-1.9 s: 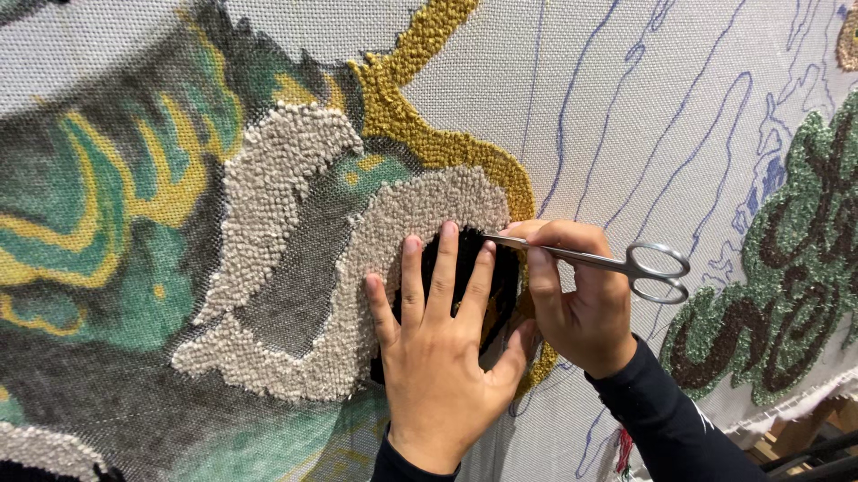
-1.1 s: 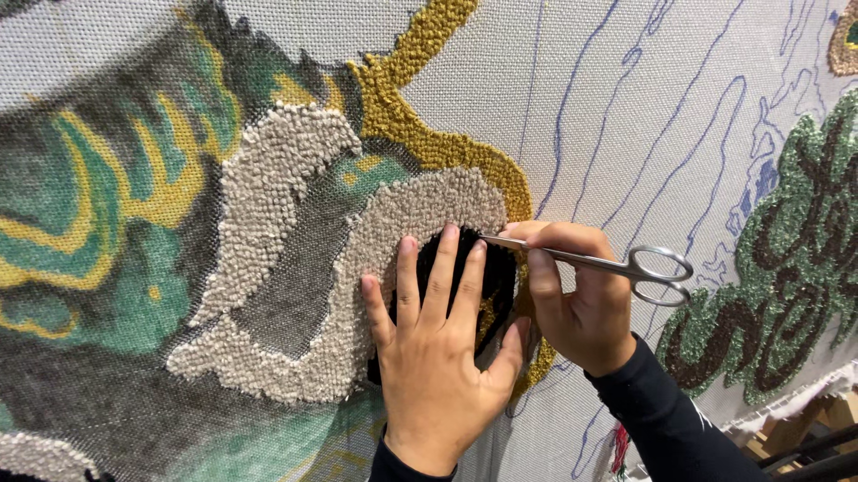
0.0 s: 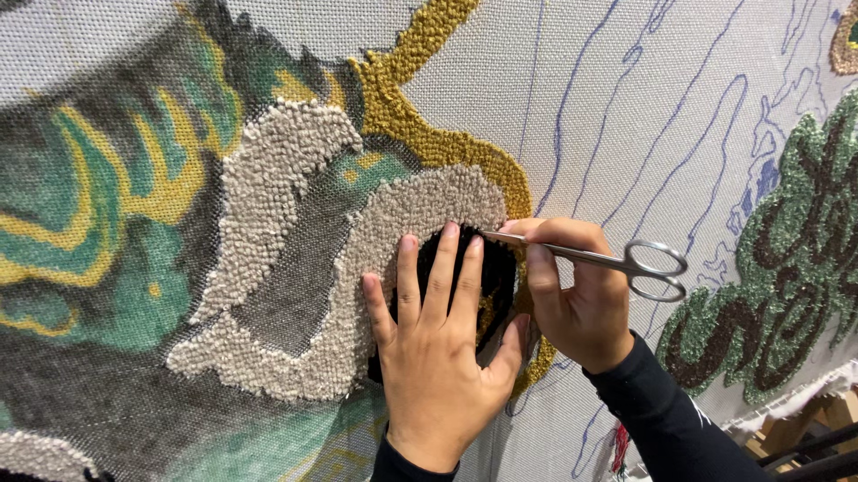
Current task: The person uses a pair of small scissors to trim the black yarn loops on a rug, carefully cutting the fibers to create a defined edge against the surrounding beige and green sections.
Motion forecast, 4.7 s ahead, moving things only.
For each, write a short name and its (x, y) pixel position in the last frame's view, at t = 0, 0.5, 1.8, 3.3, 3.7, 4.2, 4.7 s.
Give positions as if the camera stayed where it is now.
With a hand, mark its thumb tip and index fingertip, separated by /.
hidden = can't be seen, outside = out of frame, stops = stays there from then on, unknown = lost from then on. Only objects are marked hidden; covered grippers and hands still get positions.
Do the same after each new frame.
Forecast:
right hand: (535, 246)/(536, 233) (527, 243)/(526, 228) (532, 245)/(531, 230) (522, 245)/(521, 230) (536, 247)/(536, 235) (517, 246)/(516, 234) (527, 246)/(526, 234)

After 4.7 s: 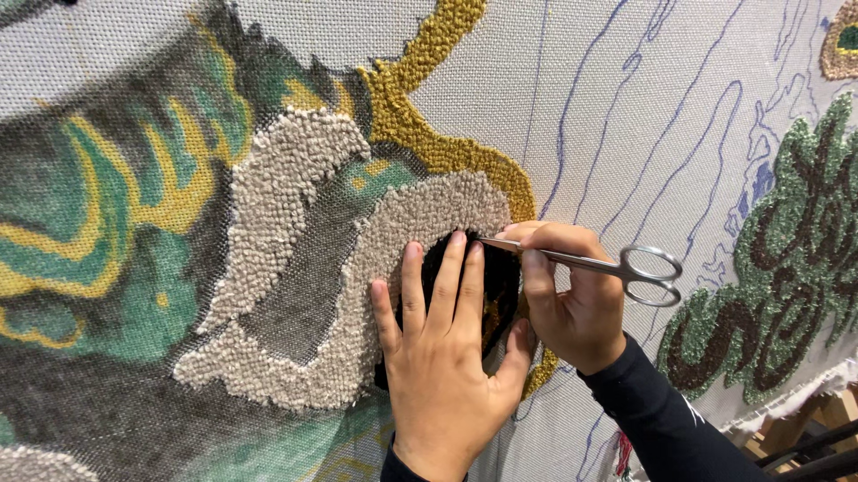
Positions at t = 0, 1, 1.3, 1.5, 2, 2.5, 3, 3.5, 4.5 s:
small silver scissors: (585, 262) (581, 257) (570, 258) (559, 266) (589, 257) (567, 259) (586, 255) (600, 265) (582, 266)
right hand: (532, 249)/(531, 237) (529, 247)/(529, 234) (516, 246)/(517, 234) (512, 252)/(510, 240) (535, 247)/(536, 235) (515, 248)/(513, 238) (532, 243)/(533, 231) (544, 247)/(548, 236) (527, 248)/(526, 237)

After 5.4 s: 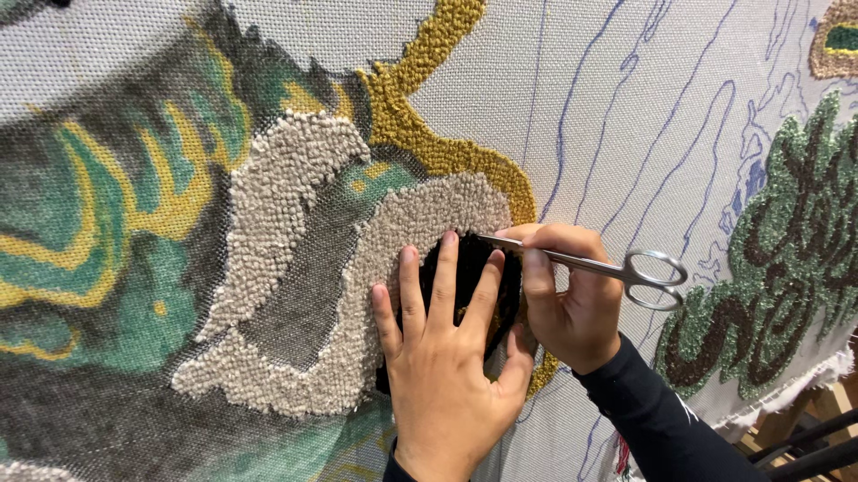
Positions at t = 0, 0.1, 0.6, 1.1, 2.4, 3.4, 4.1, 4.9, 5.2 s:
right hand: (535, 248)/(536, 236) (530, 248)/(530, 235) (533, 251)/(536, 238) (540, 252)/(544, 239) (524, 256)/(523, 246) (521, 256)/(519, 246) (534, 259)/(535, 247) (545, 262)/(546, 249) (524, 263)/(525, 249)

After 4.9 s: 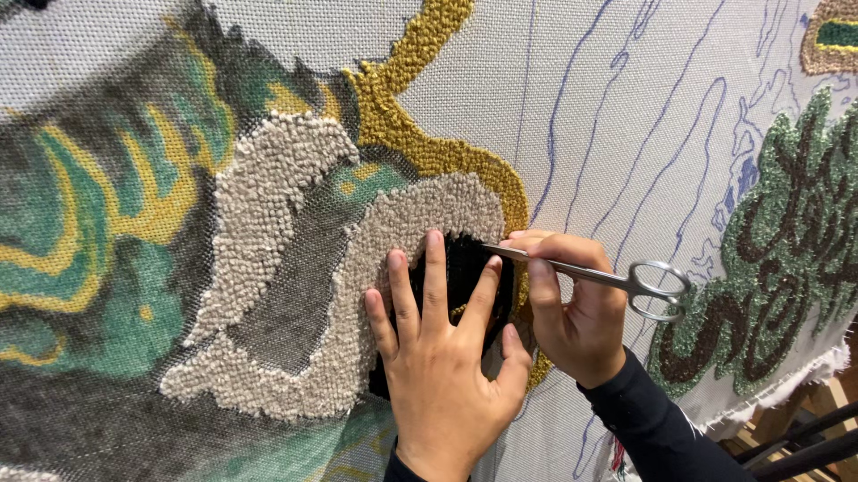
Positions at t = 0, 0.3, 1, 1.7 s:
small silver scissors: (590, 274) (568, 272) (584, 267) (591, 269)
right hand: (538, 259)/(538, 246) (517, 261)/(518, 246) (531, 253)/(532, 241) (539, 258)/(542, 246)

